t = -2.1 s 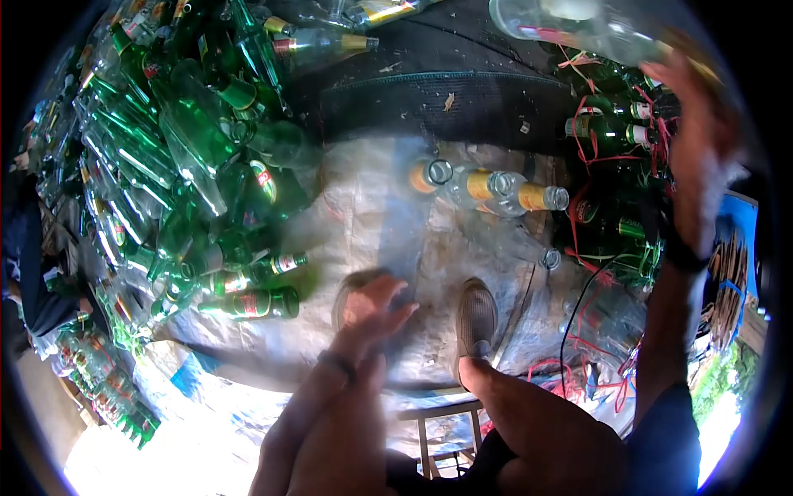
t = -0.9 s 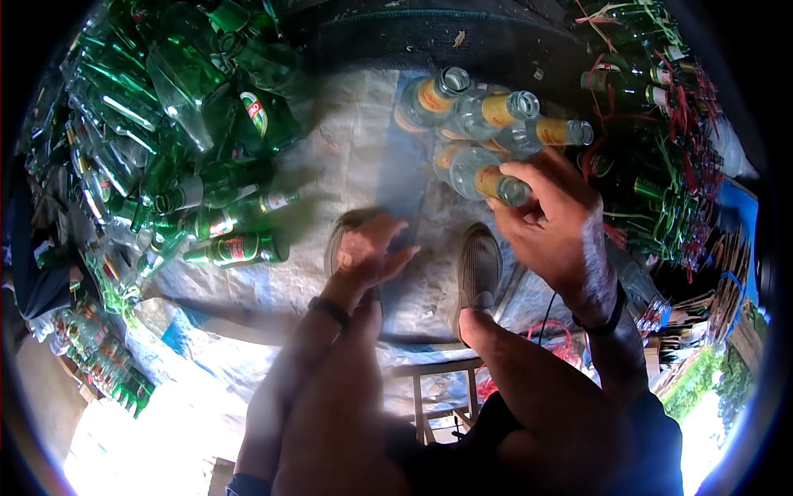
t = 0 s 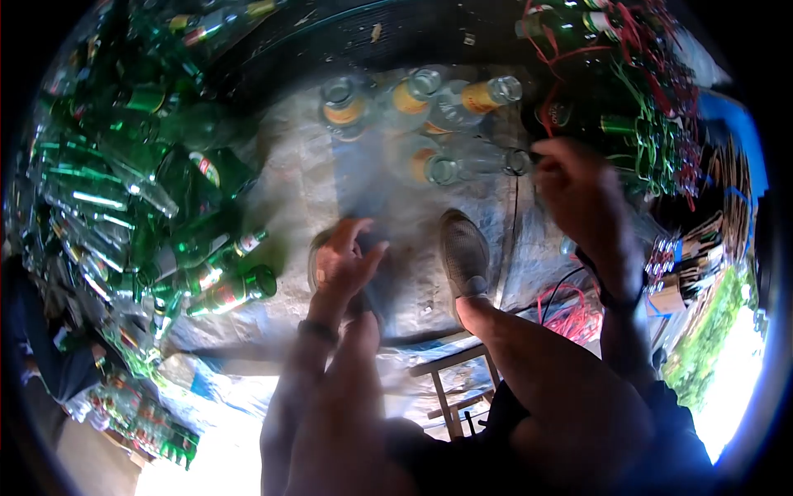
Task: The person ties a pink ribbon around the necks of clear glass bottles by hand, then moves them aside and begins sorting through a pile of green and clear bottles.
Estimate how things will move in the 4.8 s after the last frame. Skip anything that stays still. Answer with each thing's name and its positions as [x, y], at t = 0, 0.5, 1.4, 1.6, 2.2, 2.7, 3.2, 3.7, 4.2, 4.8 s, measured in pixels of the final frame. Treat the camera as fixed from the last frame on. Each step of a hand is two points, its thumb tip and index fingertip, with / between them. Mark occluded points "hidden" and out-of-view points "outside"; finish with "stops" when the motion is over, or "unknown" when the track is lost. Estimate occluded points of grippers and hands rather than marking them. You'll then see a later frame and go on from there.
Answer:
unlabelled clear glass bottle: hidden hidden hidden hidden hidden hidden hidden hidden [321, 315] [313, 197]
left hand: [381, 242]/[370, 219] [394, 194]/[379, 156] [321, 194]/[303, 181] [321, 196]/[303, 184] [322, 194]/[299, 179] [324, 196]/[296, 173] [325, 195]/[299, 176] [316, 192]/[301, 183] [214, 354]/[247, 249] [349, 207]/[320, 165]
right hand: [538, 171]/[537, 144] [448, 184]/[458, 124] [511, 120]/[508, 112] [498, 7]/outside unknown

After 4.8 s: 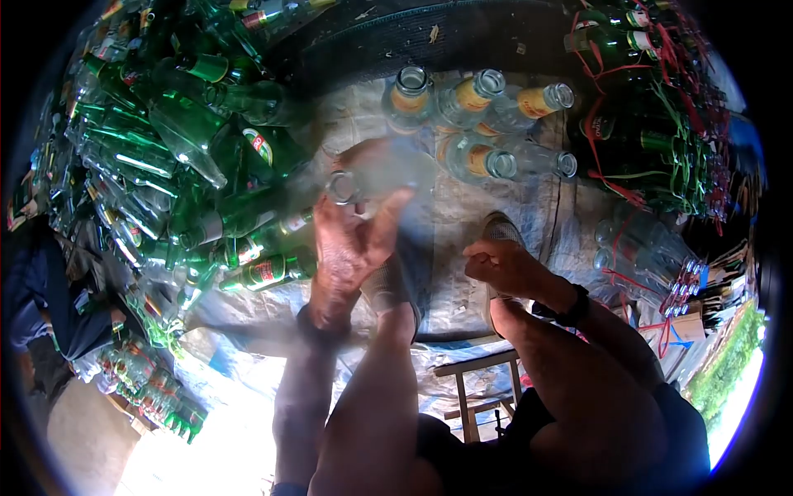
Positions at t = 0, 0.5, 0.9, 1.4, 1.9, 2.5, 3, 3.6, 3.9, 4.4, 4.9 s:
unlabelled clear glass bottle: [378, 176] [409, 160] [421, 157] stops
unlabelled clear glass bottle: outside outside outside outside outside outside outside outside outside [352, 8] [465, 243]
left hand: [412, 189]/[388, 147] [432, 172]/[409, 131] [438, 171]/[419, 129] [428, 192]/[397, 136] [367, 178]/[351, 164] [372, 182]/[346, 156] [372, 181]/[347, 158] [371, 180]/[349, 159] [369, 180]/[352, 166] [370, 179]/[351, 165] [346, 182]/[343, 160]
right hand: [469, 269]/[469, 252] [461, 268]/[461, 254] [464, 263]/[466, 252] [483, 245]/[482, 242] [608, 127]/[613, 131] outside outside outside outside unknown

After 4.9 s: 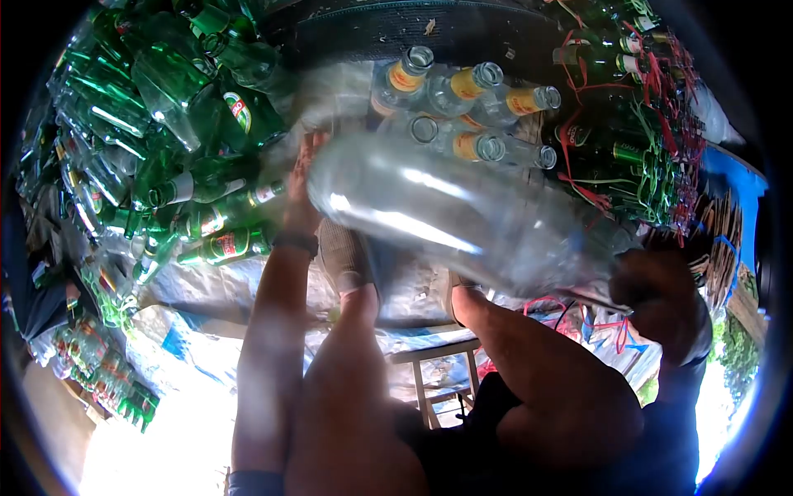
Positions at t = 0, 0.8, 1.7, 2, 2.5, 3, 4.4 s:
unlabelled clear glass bottle: [458, 213] [500, 202] [500, 191] stops
unlabelled clear glass bottle: outside outside outside outside outside outside [674, 67]
left hand: [320, 158]/[320, 136] [347, 157]/[330, 140] stops
right hand: [635, 311]/[627, 285] [548, 237]/[568, 233] [523, 238]/[554, 216] [588, 144]/[611, 139] outside outside unknown

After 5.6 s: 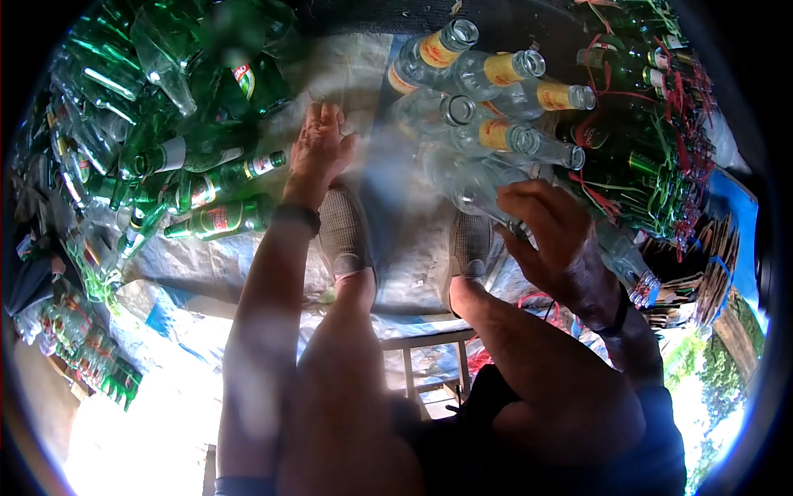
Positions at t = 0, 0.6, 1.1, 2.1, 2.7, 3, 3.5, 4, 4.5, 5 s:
clear bottle with yellow body and neck labels: outside outside outside outside outside outside outside outside [402, 134] [403, 216]
right hand: [507, 228]/[508, 201] [516, 214]/[514, 180] [557, 213]/[572, 166] outside outside outside outside outside [644, 216]/[620, 81] [475, 347]/[446, 262]

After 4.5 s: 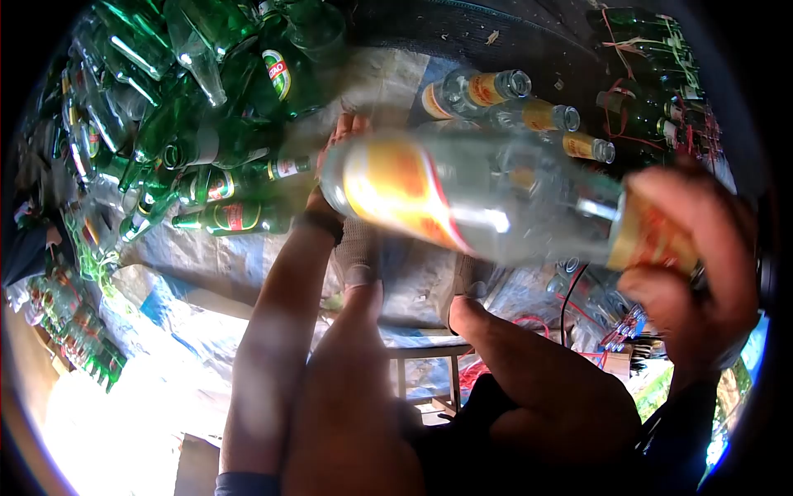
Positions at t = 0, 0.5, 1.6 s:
clear bottle with yellow body and neck labels: [489, 196] [439, 245] [488, 300]
left hand: [379, 151]/[368, 126] [379, 148]/[366, 127] [502, 251]/[527, 214]
right hand: [646, 276]/[651, 173] [496, 367]/[480, 293] [522, 349]/[524, 321]

